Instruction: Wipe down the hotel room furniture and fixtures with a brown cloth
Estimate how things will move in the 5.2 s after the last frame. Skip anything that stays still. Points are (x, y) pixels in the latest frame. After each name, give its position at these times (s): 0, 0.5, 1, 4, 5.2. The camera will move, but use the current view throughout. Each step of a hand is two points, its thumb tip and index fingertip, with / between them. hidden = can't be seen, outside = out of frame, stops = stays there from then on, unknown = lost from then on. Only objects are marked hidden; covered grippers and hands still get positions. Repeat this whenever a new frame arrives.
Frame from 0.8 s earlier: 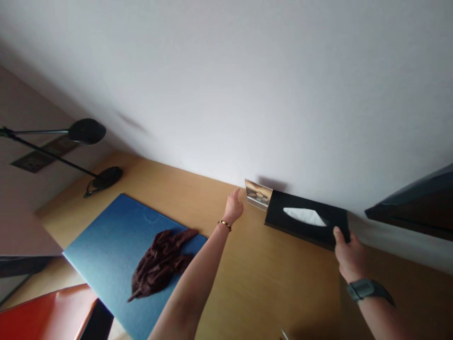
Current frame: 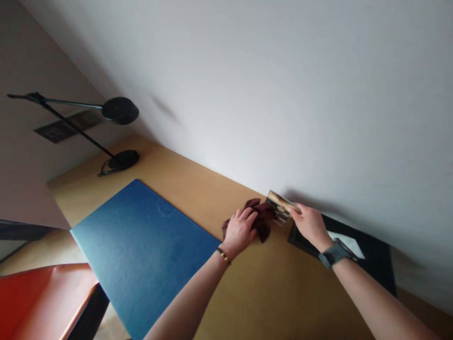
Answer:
acrylic card stand: (281, 206) (268, 222) (258, 246) (278, 209) (278, 209)
brown cloth: (253, 219) (241, 232) (256, 221) outside outside
left hand: (251, 230)/(257, 217) (240, 241)/(248, 237) (257, 238)/(266, 241) outside outside
right hand: (289, 207)/(287, 208) (281, 225)/(274, 225) (275, 245)/(267, 245) (382, 328)/(397, 314) outside

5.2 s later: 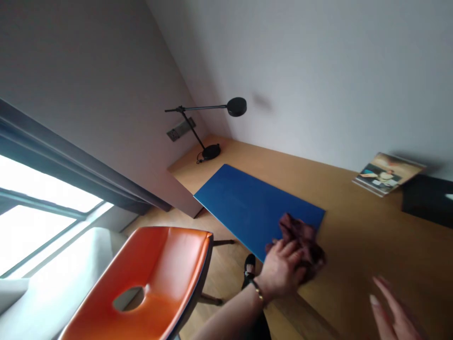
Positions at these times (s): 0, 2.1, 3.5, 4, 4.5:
brown cloth: (301, 246) (226, 215) (286, 236) (222, 164) (212, 161)
left hand: (306, 279)/(308, 261) (222, 211)/(225, 211) (274, 249)/(288, 244) (216, 172)/(222, 169) unknown
right hand: (354, 289)/(360, 266) (275, 213)/(285, 201) unknown

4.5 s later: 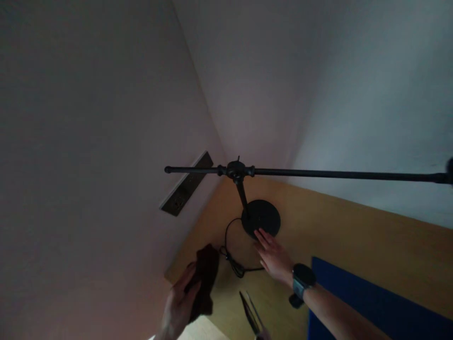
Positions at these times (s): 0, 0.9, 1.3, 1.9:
brown cloth: (285, 246) (236, 229) (257, 206) (257, 206)
black desk lamp: (260, 219) (260, 219) (262, 217) (262, 200)
right hand: (264, 261)/(252, 244) (269, 229)/(268, 214) (267, 229)/(267, 213) (263, 217)/(263, 205)

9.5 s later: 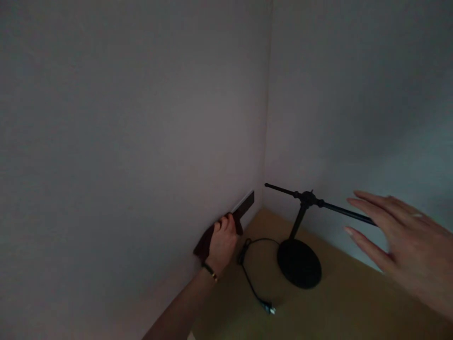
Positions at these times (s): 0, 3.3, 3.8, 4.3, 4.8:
brown cloth: (216, 236) outside (241, 209) (256, 212) (310, 271)
left hand: (229, 232)/(233, 220) outside (253, 213)/(249, 211) (258, 228)/(262, 219) (303, 275)/(307, 266)

